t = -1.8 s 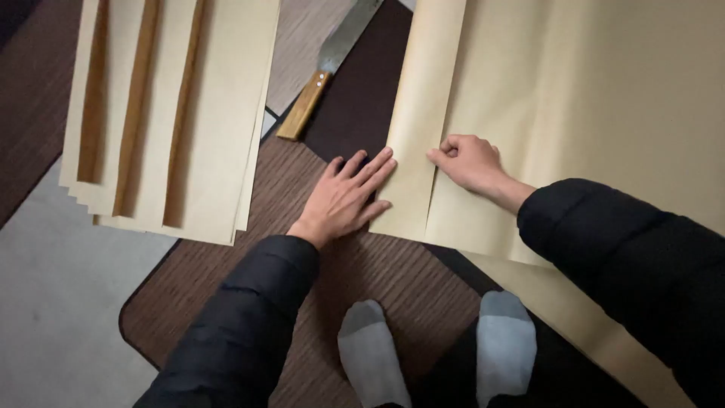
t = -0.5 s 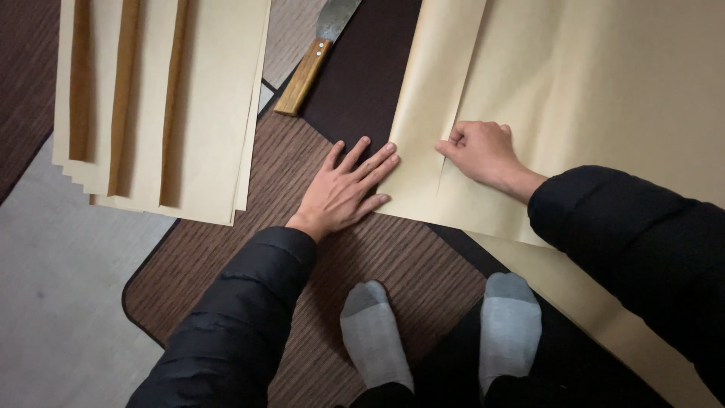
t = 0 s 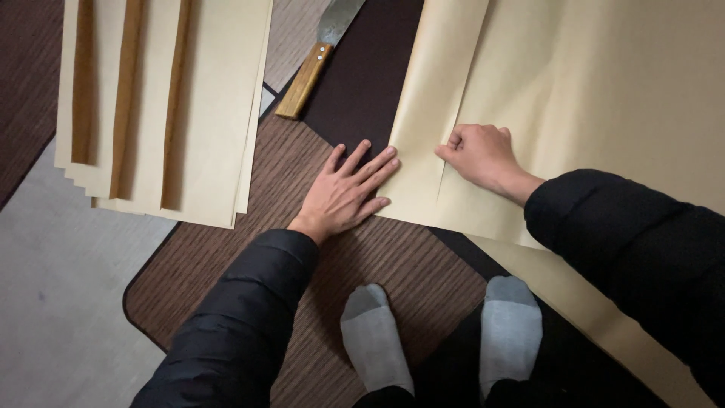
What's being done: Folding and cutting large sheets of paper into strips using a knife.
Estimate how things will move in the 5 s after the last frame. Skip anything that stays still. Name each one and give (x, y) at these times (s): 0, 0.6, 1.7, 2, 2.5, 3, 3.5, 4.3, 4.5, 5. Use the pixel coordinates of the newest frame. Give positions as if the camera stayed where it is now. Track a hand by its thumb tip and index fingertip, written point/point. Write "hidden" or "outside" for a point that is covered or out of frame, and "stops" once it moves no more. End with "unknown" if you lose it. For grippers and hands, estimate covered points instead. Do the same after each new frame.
large kraft paper sheet: (566, 116) (568, 110) (540, 75) (541, 68) (539, 53) (530, 43) (501, 14) (488, 17) (473, 24) (520, 0)
left hand: (388, 200)/(398, 160) (386, 205)/(396, 162) (372, 219)/(379, 181) (369, 220)/(378, 179) (367, 216)/(372, 174) (362, 214)/(368, 174) (368, 123)/(374, 88) (385, 122)/(387, 114) (384, 126)/(384, 119) (394, 131)/(393, 123)
right hand: (439, 150)/(452, 158) (437, 155)/(456, 164) (387, 190)/(371, 171) (385, 173)/(366, 150) (380, 102)/(375, 66) (378, 62)/(376, 28) (376, 86)/(373, 48) (399, 31)/outside (399, 3)/outside outside

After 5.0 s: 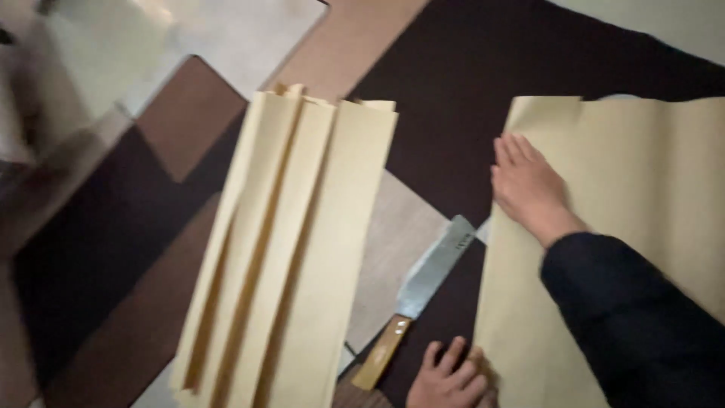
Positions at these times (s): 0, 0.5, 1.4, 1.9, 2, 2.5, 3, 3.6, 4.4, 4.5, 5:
wooden-handled knife: (411, 304) (411, 304) (411, 304) (411, 304) (411, 304) (411, 304) (418, 319) outside outside outside outside
large kraft paper sheet: (634, 283) (640, 280) (700, 333) (724, 347) (708, 341) (670, 355) stops
left hand: (484, 380)/(482, 370) (496, 384)/(488, 360) (478, 373)/(476, 346) outside outside outside (429, 346)/(403, 315) outside outside outside outside
right hand: (493, 172)/(502, 144) (492, 132)/(500, 105) (507, 387)/(507, 340) outside/(503, 396) outside/(505, 397) outside/(499, 376) (491, 405)/(500, 364) (487, 406)/(492, 356) (491, 405)/(489, 352) (482, 403)/(490, 350) (478, 407)/(490, 350)

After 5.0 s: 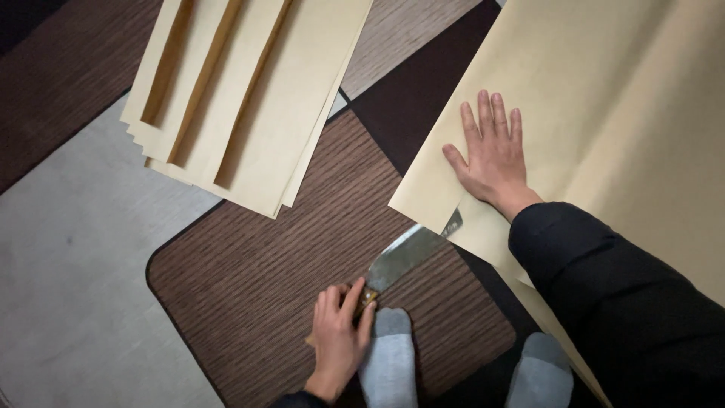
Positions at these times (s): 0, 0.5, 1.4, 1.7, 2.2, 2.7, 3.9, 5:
wooden-handled knife: (383, 277) (391, 241) (376, 257) (369, 263) (367, 256) (365, 253) (386, 185) (417, 108)
left hand: (372, 306)/(362, 281) (388, 267)/(374, 245) (372, 285)/(357, 262) (364, 290)/(350, 268) (362, 286)/(348, 261) (359, 283)/(347, 257) (377, 212)/(367, 186) (440, 163)/(449, 142)
right hand: (449, 147)/(470, 102) (444, 156)/(471, 105) (442, 161)/(473, 106) (442, 162)/(473, 107) (444, 161)/(475, 106) (443, 162)/(474, 109) (441, 165)/(479, 106) (450, 150)/(471, 110)

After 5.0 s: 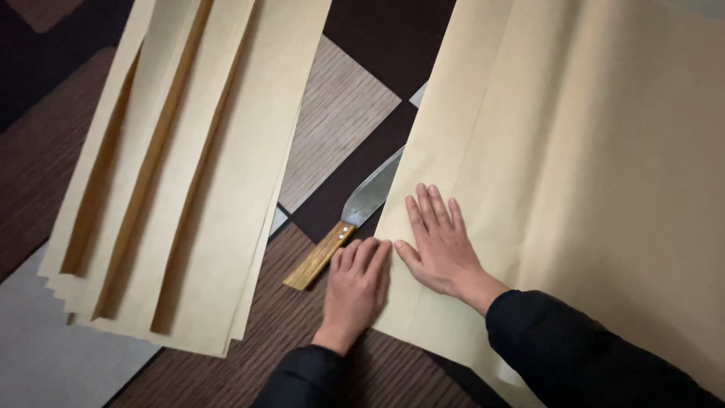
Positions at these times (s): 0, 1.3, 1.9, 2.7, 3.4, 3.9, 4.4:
wooden-handled knife: (355, 214) (360, 215) (364, 185) (388, 99) (407, 23) outside (361, 75)
left hand: (386, 264)/(392, 243) (356, 243)/(342, 221) (360, 211)/(346, 191) (388, 120)/(373, 103) (405, 48)/(389, 28) (412, 22)/(397, 0) (355, 109)/(341, 80)
right hand: (396, 243)/(410, 199) (431, 97)/(437, 68) (433, 99)/(451, 61) (423, 94)/(448, 55) (420, 95)/(442, 51) (418, 95)/(442, 49) (425, 96)/(440, 66)

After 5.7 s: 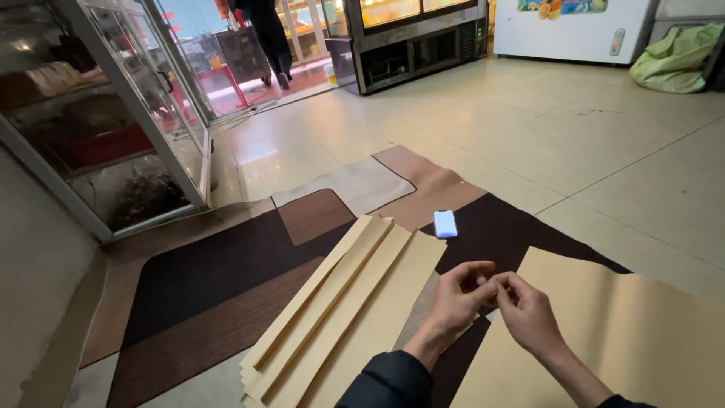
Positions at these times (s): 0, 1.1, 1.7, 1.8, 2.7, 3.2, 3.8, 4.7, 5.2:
large kraft paper sheet: (612, 351) (612, 351) (612, 351) (612, 351) (612, 351) (612, 351) (612, 351) outside outside
narrow kraft paper strip: (507, 340) (507, 340) (507, 340) (507, 340) (402, 312) (386, 320) (406, 325) stops
left hand: (496, 286)/(493, 268) (477, 303)/(472, 288) (479, 398)/(445, 362) outside/(443, 372) (351, 382)/(348, 383) (322, 380)/(316, 382) (447, 343)/(443, 340) outside/(449, 402) outside/(462, 401)
right hand: (494, 289)/(487, 292) (511, 310)/(511, 316) (549, 366)/(561, 348) (538, 378)/(546, 358) (491, 402)/(488, 370) outside/(501, 385) (514, 397)/(511, 387) outside outside

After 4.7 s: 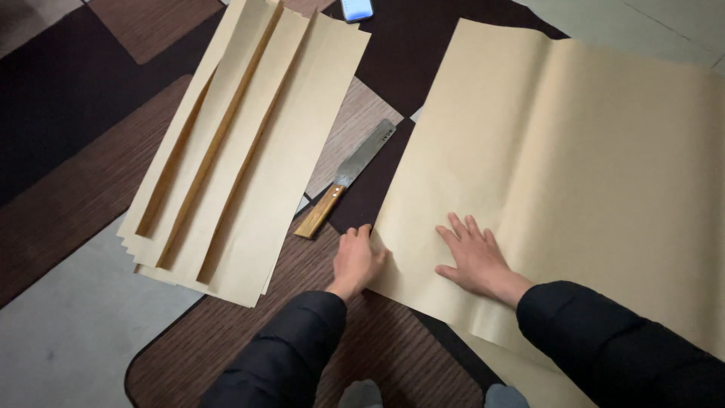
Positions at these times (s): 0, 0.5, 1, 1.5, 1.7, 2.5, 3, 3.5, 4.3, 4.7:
large kraft paper sheet: (555, 198) (563, 194) (577, 202) (592, 207) (591, 214) (575, 244) (574, 247) (569, 249) stops
left hand: (385, 255)/(367, 228) (371, 259)/(377, 227) (400, 280)/(412, 240) (437, 287)/(436, 241) (405, 273)/(414, 235) (404, 279)/(416, 244) (404, 282)/(418, 250) (403, 284)/(418, 253) (403, 288)/(417, 255) (402, 290)/(416, 258)
right hand: (439, 268)/(442, 229) (441, 267)/(439, 226) (452, 234)/(457, 217) (438, 237)/(445, 238) (441, 237)/(448, 239) (451, 253)/(460, 262) (456, 252)/(465, 261) (456, 254)/(467, 265) stops

